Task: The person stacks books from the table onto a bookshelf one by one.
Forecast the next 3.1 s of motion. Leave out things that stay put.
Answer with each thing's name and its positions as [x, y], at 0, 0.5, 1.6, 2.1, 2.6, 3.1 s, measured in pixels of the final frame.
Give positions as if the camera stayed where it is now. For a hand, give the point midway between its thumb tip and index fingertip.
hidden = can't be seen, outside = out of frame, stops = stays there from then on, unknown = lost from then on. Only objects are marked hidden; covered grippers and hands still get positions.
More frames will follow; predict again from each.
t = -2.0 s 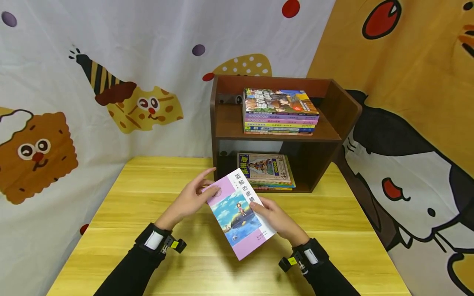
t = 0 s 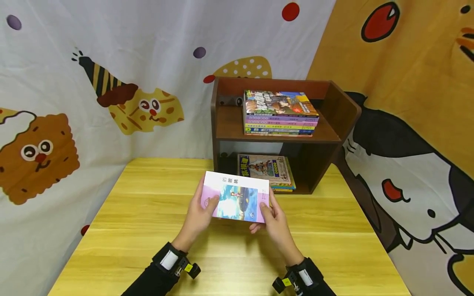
pink and white book with blue illustration: [236, 197] [248, 192] [263, 184] [265, 185] [265, 180] [263, 173]
left hand: [213, 186] [226, 183] [244, 176] [246, 189] stops
right hand: [268, 197] [280, 190] [291, 179] [286, 190] [286, 189] [285, 185]

